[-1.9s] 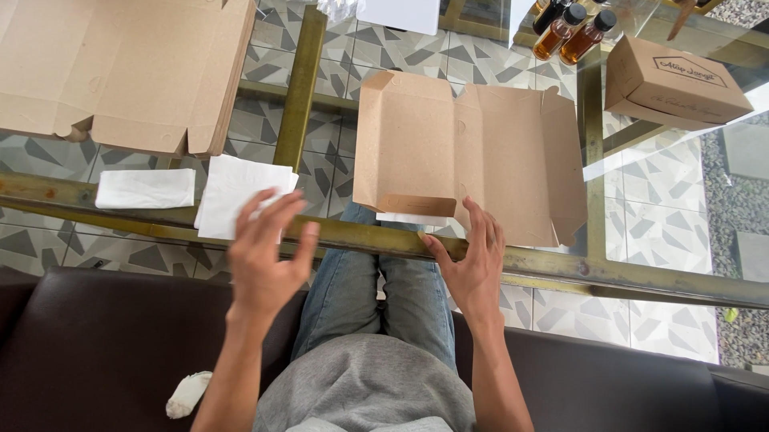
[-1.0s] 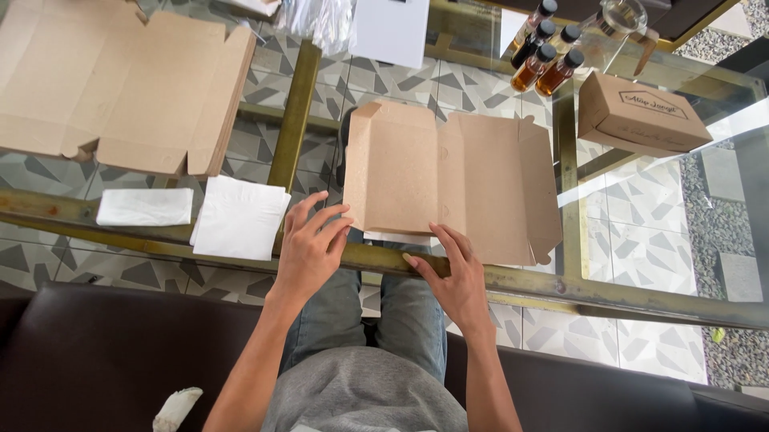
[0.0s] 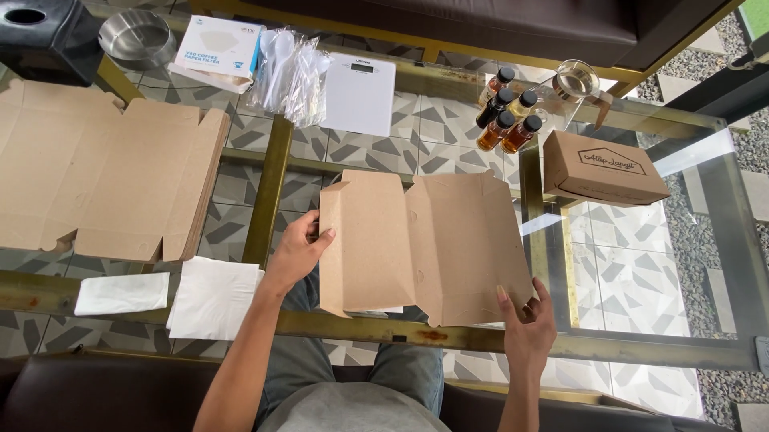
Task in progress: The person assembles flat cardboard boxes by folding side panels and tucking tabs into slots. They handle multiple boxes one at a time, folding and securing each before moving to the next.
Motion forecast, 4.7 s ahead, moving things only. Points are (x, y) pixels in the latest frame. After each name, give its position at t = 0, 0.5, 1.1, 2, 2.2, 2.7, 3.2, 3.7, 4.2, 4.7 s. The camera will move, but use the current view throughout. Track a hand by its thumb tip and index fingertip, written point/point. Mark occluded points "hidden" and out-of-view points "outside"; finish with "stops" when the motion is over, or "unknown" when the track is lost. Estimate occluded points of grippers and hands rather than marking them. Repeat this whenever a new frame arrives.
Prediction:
unfolded brown cardboard box: (424, 246) (412, 257) (398, 269) (357, 276) (342, 277) (269, 275) (265, 254) (223, 229) (296, 223) (324, 215)
white paper napkin: (384, 310) (384, 310) (384, 310) (384, 310) (384, 310) (384, 310) (384, 310) (410, 293) (441, 316) (385, 345)
left hand: (332, 230)/(338, 221) (310, 295)/(309, 262) (299, 351)/(290, 289) (324, 334)/(347, 325) (323, 337)/(333, 314) (303, 346)/(299, 328) (302, 320)/(279, 289) (261, 297)/(228, 268) (330, 293)/(306, 265) (343, 279)/(328, 254)
right hand: (501, 292)/(535, 280) (528, 290)/(532, 287) (524, 245)/(525, 238) (403, 137)/(400, 116) (372, 135)/(373, 106) (440, 286)/(436, 257) (417, 303)/(414, 287) (400, 315)/(410, 286) (418, 315)/(429, 291) (423, 322)/(426, 293)

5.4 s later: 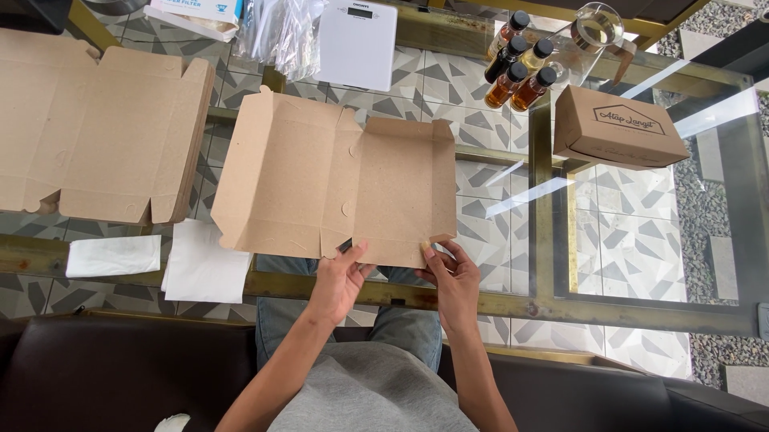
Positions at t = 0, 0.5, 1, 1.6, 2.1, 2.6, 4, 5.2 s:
unfolded brown cardboard box: (339, 180) (343, 177) (346, 173) (345, 168) (344, 167) (342, 165) (346, 178) (343, 181)
left hand: (364, 245)/(355, 227) (365, 291)/(371, 277) (399, 259)/(408, 231) (396, 257)/(401, 236) (393, 254)/(398, 232) (386, 254)/(392, 230) (368, 250)/(387, 243) (381, 256)/(392, 242)
right hand: (428, 250)/(433, 238) (431, 246)/(446, 238) (431, 242)/(458, 212) (452, 226)/(443, 228) (398, 261)/(407, 233) (418, 253)/(400, 238) (421, 250)/(408, 242) (431, 252)/(408, 244)

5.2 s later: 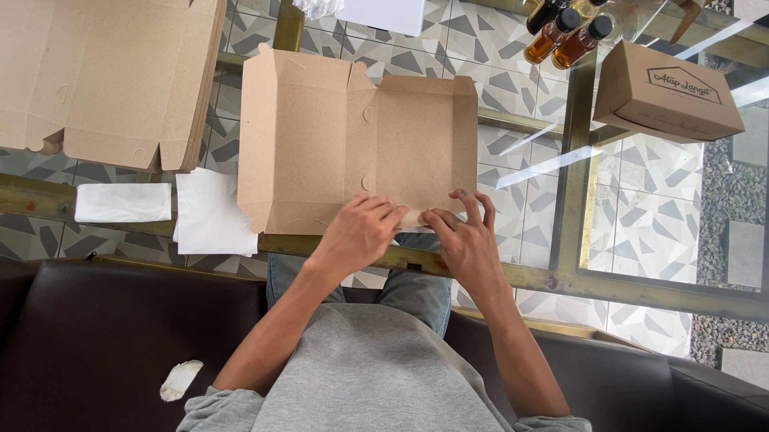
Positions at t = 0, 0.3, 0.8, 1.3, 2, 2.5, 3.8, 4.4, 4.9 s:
left hand: (395, 227)/(407, 214) (401, 225)/(408, 214) (400, 219)/(407, 213) (400, 218)/(406, 212) (401, 214)/(405, 210) (400, 214)/(404, 208) (400, 212)/(406, 206) (400, 211)/(405, 205) (393, 214)/(399, 207)
right hand: (449, 226)/(425, 216) (433, 225)/(420, 217) (425, 219)/(420, 219) (443, 223)/(441, 206) (446, 217)/(442, 214) (438, 218)/(434, 216) (427, 214)/(422, 214) (425, 212)/(424, 218) (429, 210)/(425, 221)

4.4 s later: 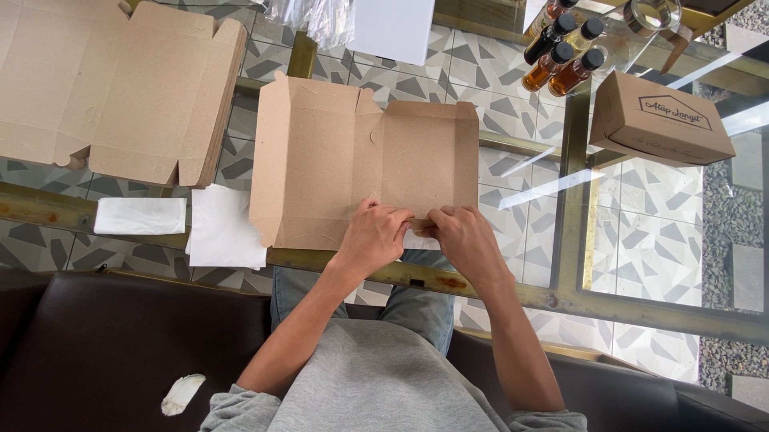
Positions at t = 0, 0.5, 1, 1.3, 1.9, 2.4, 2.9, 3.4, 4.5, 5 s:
left hand: (407, 224)/(413, 219) (400, 226)/(406, 220) (401, 224)/(407, 219) (413, 228)/(413, 224) (412, 221)/(414, 221) (413, 219)/(414, 222) (415, 219)/(414, 225) (416, 220)/(415, 225) (408, 241)/(418, 223) (408, 252)/(411, 219)
right hand: (432, 226)/(431, 232) (435, 224)/(431, 234) (439, 228)/(434, 238) (442, 224)/(433, 233) (442, 224)/(434, 231) (411, 251)/(420, 225) (395, 259)/(417, 228) (392, 260)/(407, 233) (408, 260)/(422, 220) (417, 254)/(419, 217)

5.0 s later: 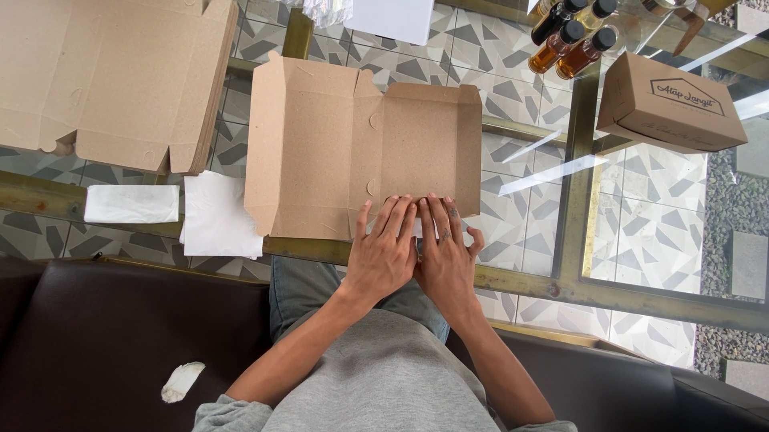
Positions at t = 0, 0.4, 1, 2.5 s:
left hand: (411, 239)/(414, 205) (413, 237)/(412, 204) (415, 234)/(411, 204) (437, 188)/(435, 178)
right hand: (420, 241)/(422, 203) (420, 240)/(421, 201) (419, 242)/(418, 201) (389, 238)/(425, 201)

